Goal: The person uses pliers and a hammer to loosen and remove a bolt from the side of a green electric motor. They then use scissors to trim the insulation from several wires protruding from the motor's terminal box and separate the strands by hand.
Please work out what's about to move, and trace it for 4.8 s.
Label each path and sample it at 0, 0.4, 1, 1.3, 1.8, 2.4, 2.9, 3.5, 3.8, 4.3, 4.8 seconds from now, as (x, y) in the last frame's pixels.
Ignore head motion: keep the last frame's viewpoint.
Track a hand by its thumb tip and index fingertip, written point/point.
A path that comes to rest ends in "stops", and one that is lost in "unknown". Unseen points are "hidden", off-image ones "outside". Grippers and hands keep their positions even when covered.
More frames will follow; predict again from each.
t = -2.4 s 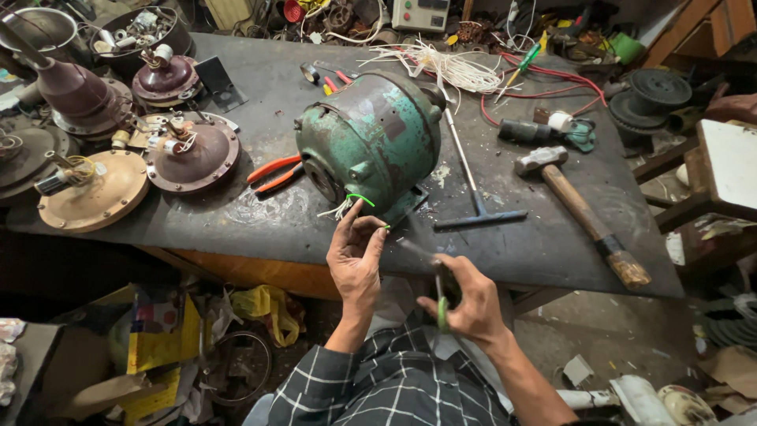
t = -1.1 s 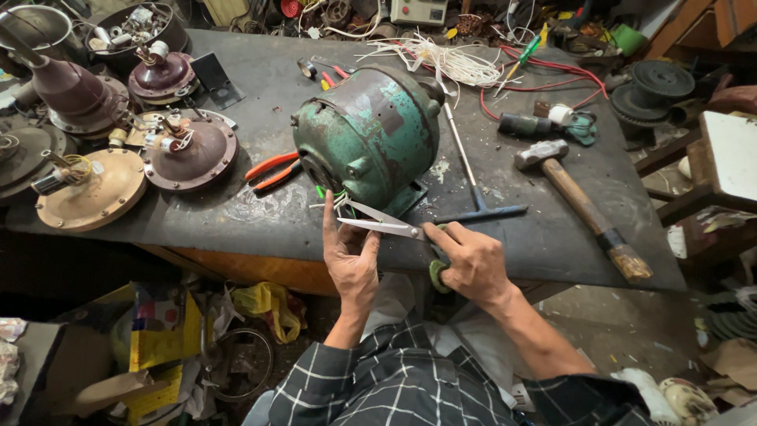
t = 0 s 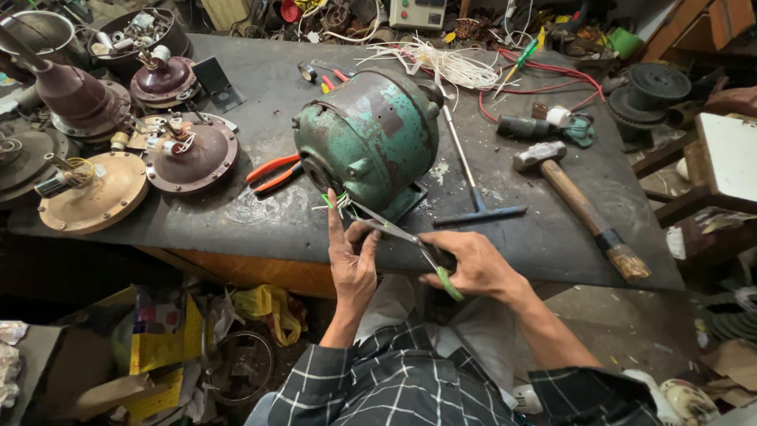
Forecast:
green-handled scissors: (420, 243) (414, 219) (410, 219) (409, 219) (409, 224) (407, 232) (420, 224) (471, 216) (474, 222) (436, 244) (392, 234)
long green wire: (357, 218) (356, 217) (353, 213) (353, 212) (354, 213) (354, 213) (354, 216) (354, 223) (348, 222) stops
short green wire: (325, 199) (325, 199) (325, 199) (325, 199) (325, 199) (325, 199) (325, 199) (325, 199) (325, 199) (348, 207) (350, 198)
left hand: (377, 234)/(327, 194) (373, 234)/(324, 187) (362, 241)/(316, 185) (369, 232)/(317, 186) (370, 233)/(319, 188) (368, 237)/(323, 189) (373, 242)/(337, 191) (367, 265)/(375, 242) (360, 259)/(363, 243) (347, 205)/(324, 163) (350, 199)/(313, 162)
right hand: (426, 279)/(421, 236) (442, 224)/(415, 201) (439, 223)/(411, 204) (436, 224)/(409, 202) (441, 238)/(412, 213) (423, 268)/(411, 225) (429, 271)/(406, 234) (454, 241)/(463, 203) (458, 251)/(467, 214) (418, 279)/(431, 227) (376, 270)/(392, 222)

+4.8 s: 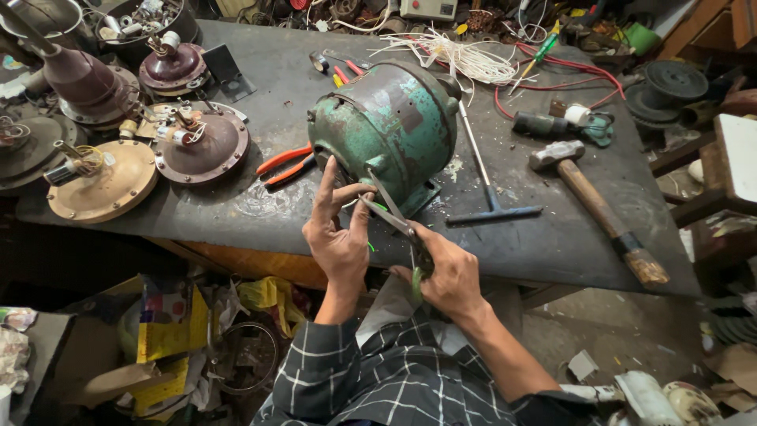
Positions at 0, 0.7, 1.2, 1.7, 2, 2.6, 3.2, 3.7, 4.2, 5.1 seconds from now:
green-handled scissors: (413, 234) (411, 218) (411, 209) (417, 198) (416, 207) (485, 205) (514, 202) (503, 198) stops
short green wire: (374, 198) (390, 194) (385, 189) (383, 175) (385, 180) (373, 192) stops
left hand: (369, 196)/(333, 158) (382, 203)/(329, 161) (378, 198)/(307, 156) (375, 194)/(301, 154) (375, 195)/(307, 149) (356, 216)/(314, 164) (329, 229)/(310, 189) (356, 218)/(319, 175) (353, 218)/(310, 189) (362, 220)/(314, 191)
right hand: (391, 270)/(410, 221) (400, 253)/(412, 204) (412, 235)/(411, 194) (439, 221)/(418, 179) (414, 247)/(415, 201) (464, 236)/(474, 191) (530, 228)/(531, 182) (368, 235)/(365, 209) (360, 225)/(362, 211) (372, 221)/(374, 204)

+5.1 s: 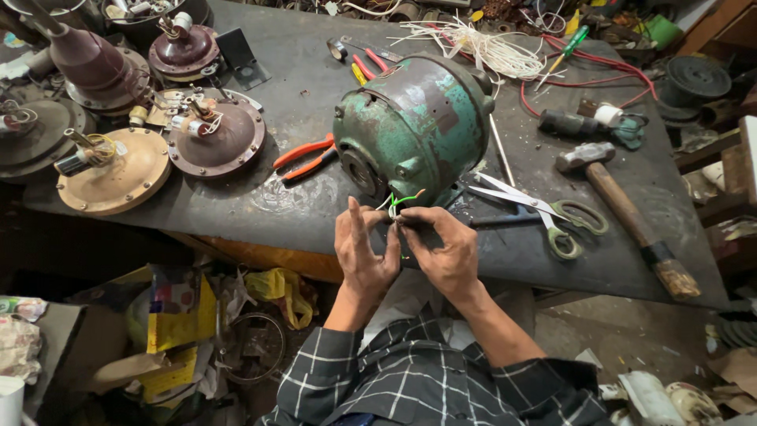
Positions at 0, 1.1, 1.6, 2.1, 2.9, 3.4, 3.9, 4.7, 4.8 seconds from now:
left hand: (392, 225)/(349, 197) (397, 227)/(358, 200) (395, 220)/(369, 190) (377, 218)/(319, 179) (385, 226)/(328, 193) (403, 227)/(339, 185) (418, 234)/(371, 175) (377, 210)/(337, 172) (369, 207)/(330, 170)
right hand: (403, 227)/(407, 210) (407, 231)/(425, 195) (413, 229)/(437, 191) (414, 224)/(434, 186) (403, 221)/(407, 212) (410, 227)/(421, 210) (419, 226)/(425, 210) (411, 226)/(425, 195) (413, 225)/(430, 193)

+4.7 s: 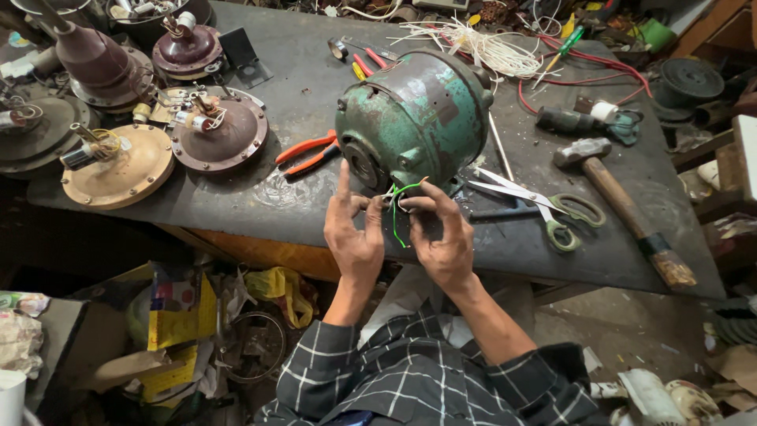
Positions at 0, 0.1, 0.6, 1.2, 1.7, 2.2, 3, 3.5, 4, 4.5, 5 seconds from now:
white motor lead wires: (394, 200) (389, 199) (388, 199) (391, 204) (389, 202) (389, 198) (376, 200) (385, 201) stops
left hand: (379, 199)/(340, 161) (371, 197)/(333, 160) (366, 200)/(336, 167) (386, 218)/(338, 178) (385, 207)/(367, 171) (376, 204)/(328, 164) (363, 196)/(327, 158) (365, 202)/(349, 175) (370, 209)/(333, 170) (379, 226)/(342, 183) (378, 202)/(341, 153)
right hand: (413, 215)/(427, 183) (415, 215)/(431, 181) (395, 220)/(398, 206) (391, 214)/(396, 205) (396, 226)/(400, 219) (421, 209)/(426, 203) (390, 192)/(390, 186) (389, 191)/(382, 180) (394, 191)/(383, 180) (384, 227)/(387, 210) (397, 218)/(401, 211)

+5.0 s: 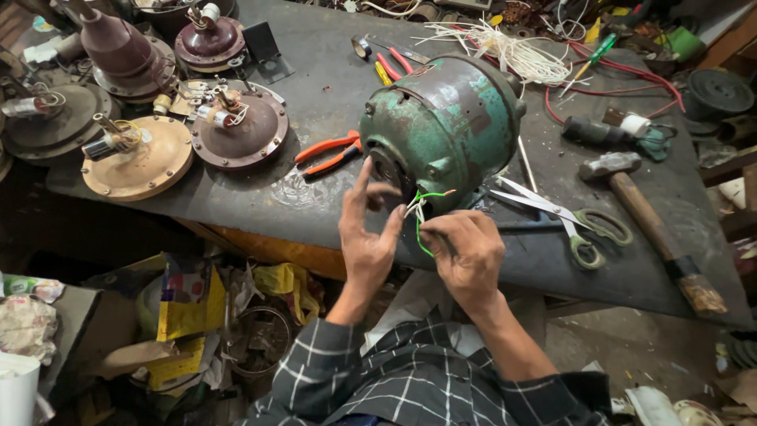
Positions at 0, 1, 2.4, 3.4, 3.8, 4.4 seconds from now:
white motor lead wires: (415, 209) (413, 212) (415, 211) (400, 207) (414, 205) (414, 205)
left hand: (403, 212)/(369, 160) (421, 190)/(429, 134) (421, 192)/(427, 136) (421, 190)/(415, 126) (420, 194)/(416, 126) (418, 152)/(403, 78)
right hand: (423, 230)/(428, 223) (420, 239)/(413, 227) (424, 247)/(410, 224) (422, 209)/(417, 198) (499, 160)/(496, 162) (416, 215)/(485, 139)

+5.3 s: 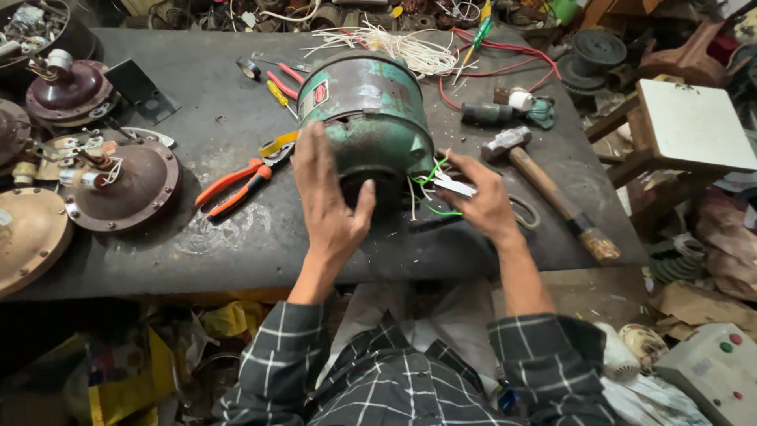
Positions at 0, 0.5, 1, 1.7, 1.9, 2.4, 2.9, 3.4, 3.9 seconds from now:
left hand: (368, 186)/(319, 135) (419, 228)/(401, 190) (423, 227)/(417, 192) (426, 239)/(413, 204) (426, 244)/(413, 210) (410, 239)/(410, 222) (405, 205)/(419, 220) (401, 207)/(408, 227) (409, 207)/(416, 229)
right hand: (442, 195)/(445, 153) (437, 234)/(439, 218) (435, 245)/(440, 235) (432, 217)/(439, 210) (427, 224)/(433, 217) (421, 227)/(426, 223) (425, 223)/(429, 213) (423, 213)/(425, 200) (430, 201)/(439, 184)

